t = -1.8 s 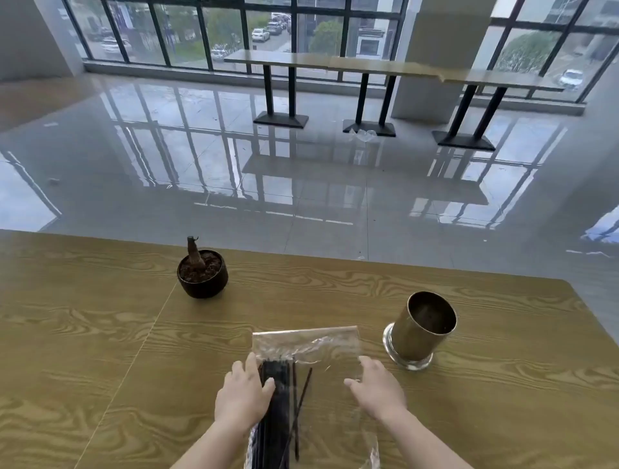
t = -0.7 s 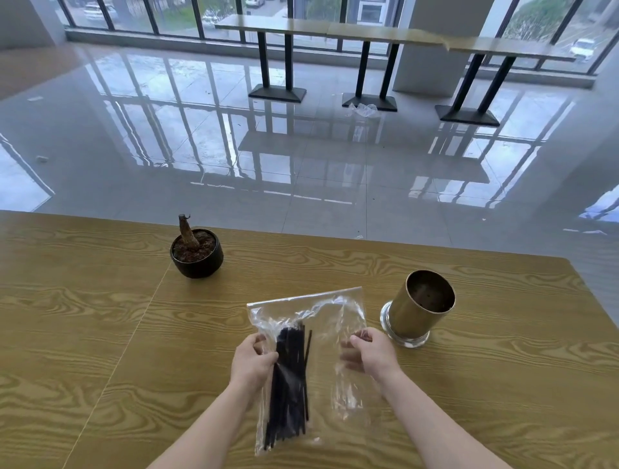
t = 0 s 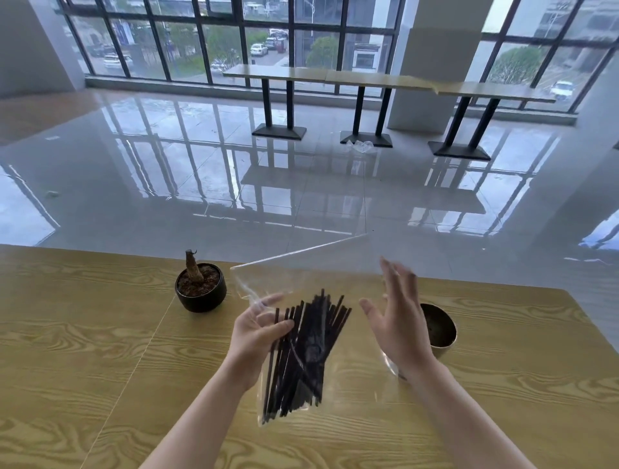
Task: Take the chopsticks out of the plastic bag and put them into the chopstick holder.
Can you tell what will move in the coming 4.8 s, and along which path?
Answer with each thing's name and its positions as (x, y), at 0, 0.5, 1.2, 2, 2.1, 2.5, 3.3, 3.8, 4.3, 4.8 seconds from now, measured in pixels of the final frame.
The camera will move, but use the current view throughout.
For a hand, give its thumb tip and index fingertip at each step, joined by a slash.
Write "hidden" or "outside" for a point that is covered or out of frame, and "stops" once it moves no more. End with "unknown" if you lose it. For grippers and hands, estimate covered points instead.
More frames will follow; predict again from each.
clear plastic bag: (311, 334) (321, 326) (315, 325) (317, 323) (314, 319) (309, 316) (301, 302) (315, 270) (364, 316) (344, 327)
bundle of black chopsticks: (303, 356) (302, 352) (302, 358) (305, 360) (299, 361) (300, 357) (290, 345) (334, 315) (364, 346) (329, 365)
left hand: (293, 324)/(284, 297) (315, 307)/(314, 290) (313, 309)/(305, 271) (308, 312)/(303, 275) (302, 313)/(296, 278) (299, 310)/(293, 275) (283, 297)/(281, 266) (253, 275)/(210, 246) (339, 286)/(334, 287) (324, 280)/(327, 284)
right hand: (361, 302)/(379, 261) (297, 283)/(293, 257) (311, 235)/(315, 226) (330, 235)/(333, 238) (343, 215)/(342, 216) (353, 260)/(358, 242) (401, 220)/(397, 221) (378, 204)/(374, 214) (406, 206)/(409, 218) (383, 224)/(385, 211)

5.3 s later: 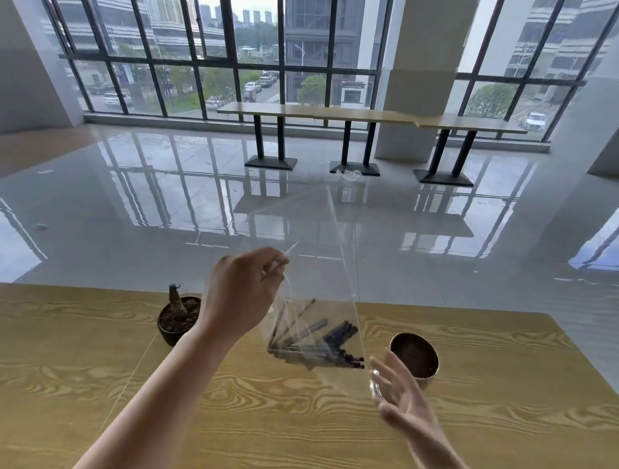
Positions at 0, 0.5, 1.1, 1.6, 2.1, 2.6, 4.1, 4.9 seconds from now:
clear plastic bag: (314, 300) (289, 274) (297, 290) (308, 275) (323, 269) (330, 256) (517, 340) (536, 338)
bundle of black chopsticks: (317, 348) (325, 319) (311, 338) (319, 331) (334, 329) (346, 321) (564, 432) (562, 413)
left hand: (282, 263)/(287, 260) (227, 248)/(228, 243) (229, 263)/(226, 259) (221, 229)/(189, 210) (306, 286)/(310, 282) (331, 280)/(327, 279) (530, 376)/(541, 384) (537, 382)/(551, 390)
right hand: (380, 409)/(380, 351) (367, 317)/(362, 314) (394, 277)/(387, 272) (415, 250)/(413, 247) (425, 249)/(419, 242) (415, 296)/(413, 290) outside outside

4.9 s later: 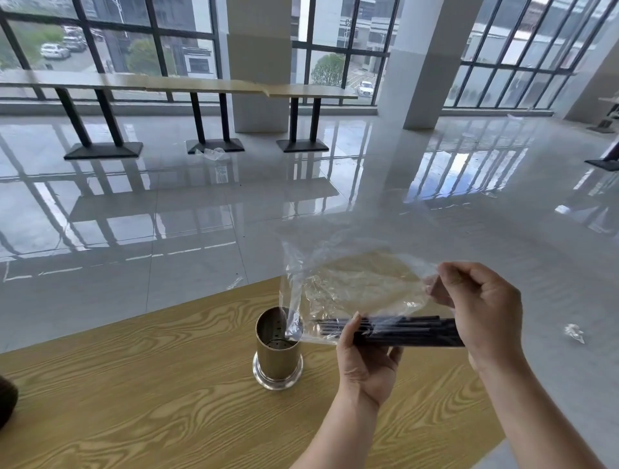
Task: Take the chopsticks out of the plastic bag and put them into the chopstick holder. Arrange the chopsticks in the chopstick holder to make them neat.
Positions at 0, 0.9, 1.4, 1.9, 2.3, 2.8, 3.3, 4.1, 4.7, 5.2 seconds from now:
clear plastic bag: (360, 280) (337, 279) (320, 266) (316, 267) (317, 259) (324, 257) (326, 232) (341, 218) (326, 197) (168, 288)
bundle of black chopsticks: (392, 332) (353, 320) (321, 316) (299, 323) (294, 329) (289, 329) (282, 329) stops
left hand: (369, 316)/(380, 318) (344, 304)/(354, 308) (317, 300)/(346, 304) (303, 305)/(333, 307) (291, 310)/(329, 311) (283, 320)/(319, 320) (293, 342)/(318, 341) (307, 304)/(311, 305) (239, 271)/(244, 260) (40, 370)/(49, 347)
right hand: (445, 264)/(436, 269) (396, 261)/(402, 241) (377, 247)/(371, 250) (368, 229)/(363, 234) (356, 218)/(351, 222) (367, 211)/(361, 216) (374, 187)/(365, 188) (410, 167)/(402, 171) (445, 172)/(439, 173) (292, 311)/(292, 310)

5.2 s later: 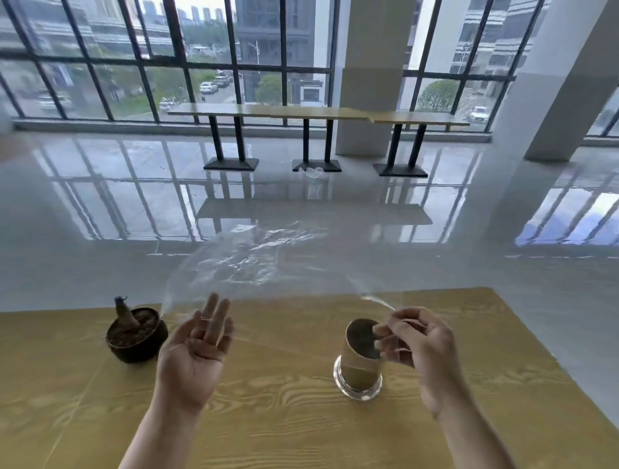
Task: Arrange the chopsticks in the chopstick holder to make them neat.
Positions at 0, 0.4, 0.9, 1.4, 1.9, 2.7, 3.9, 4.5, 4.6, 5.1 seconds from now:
clear plastic bag: (276, 280) (217, 360) (205, 418) (206, 425) (201, 426) (192, 401) stops
bundle of black chopsticks: (368, 338) (368, 338) (368, 338) (368, 338) (368, 338) (368, 338) (378, 315) (375, 310) stops
left hand: (204, 315)/(211, 301) (124, 425)/(123, 417) (115, 463)/(103, 460) outside (192, 468)/(174, 437) (371, 365)/(344, 316) (380, 341)/(371, 314) (376, 338)/(366, 313) (368, 328)/(365, 314) (363, 325)/(357, 310)
right hand: (390, 319)/(390, 319) (306, 363)/(304, 362) (285, 394)/(283, 394) (276, 411)/(285, 410) (290, 431)/(291, 419) (375, 353)/(407, 331) (378, 325)/(385, 316) (378, 321)/(380, 311) (377, 319)/(377, 310) (395, 299)/(396, 295)

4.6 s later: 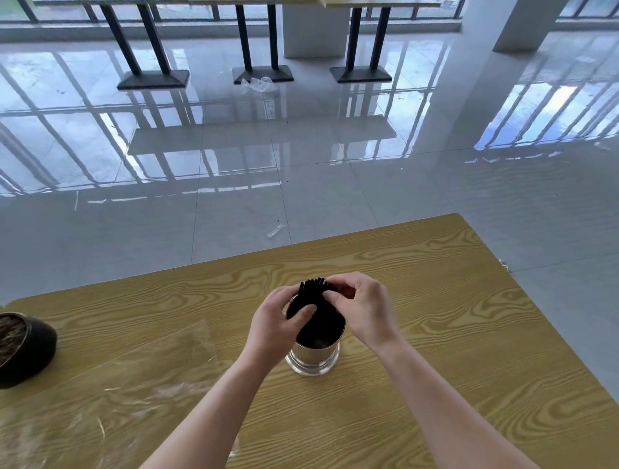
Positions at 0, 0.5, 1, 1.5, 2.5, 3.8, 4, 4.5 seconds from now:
bundle of black chopsticks: (315, 300) (312, 302) (343, 335) stops
three black chopsticks: hidden (338, 285) (364, 255) (311, 282) (320, 281) (335, 284) (337, 289) (359, 311)
left hand: (315, 307)/(311, 287) (309, 302)/(300, 282) (315, 321)/(320, 327) (309, 266)/(325, 272) (321, 293)/(321, 304) (335, 296)/(340, 315) (337, 298)/(335, 312) (287, 314)/(289, 302)
right hand: (327, 292)/(327, 279) (348, 270)/(349, 263) (402, 230)/(405, 222) (346, 340)/(351, 328) (371, 221)/(382, 215) (330, 279)/(334, 239) (335, 275)/(340, 265) (374, 292)/(380, 292)

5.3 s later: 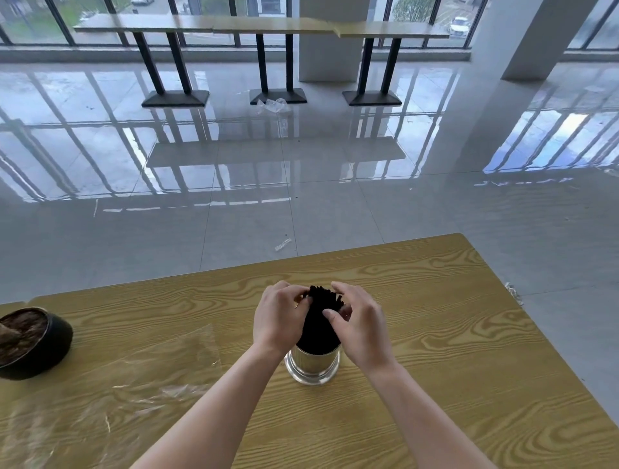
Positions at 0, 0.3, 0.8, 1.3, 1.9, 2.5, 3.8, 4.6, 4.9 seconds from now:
bundle of black chopsticks: (322, 308) (323, 305) (325, 305) (331, 307) (326, 341) (326, 341) (326, 341) (318, 315) (324, 312)
small bunch of black chopsticks: hidden hidden hidden (299, 287) (230, 269) (303, 303) (335, 299) hidden hidden
left hand: (309, 295)/(311, 288) (309, 293)/(308, 287) (318, 298)/(316, 293) (304, 287)/(304, 287) (172, 258)/(172, 263) (252, 329)/(249, 322) (331, 311)/(335, 306) (298, 316)/(299, 299) (320, 318)/(305, 279)
right hand: (325, 311)/(333, 281) (331, 311)/(342, 279) (329, 312)/(339, 277) (332, 313)/(343, 280) (335, 307)/(342, 286) (314, 281)/(310, 289) (331, 291)/(334, 299) (335, 311)/(338, 296) (336, 318)/(345, 300)

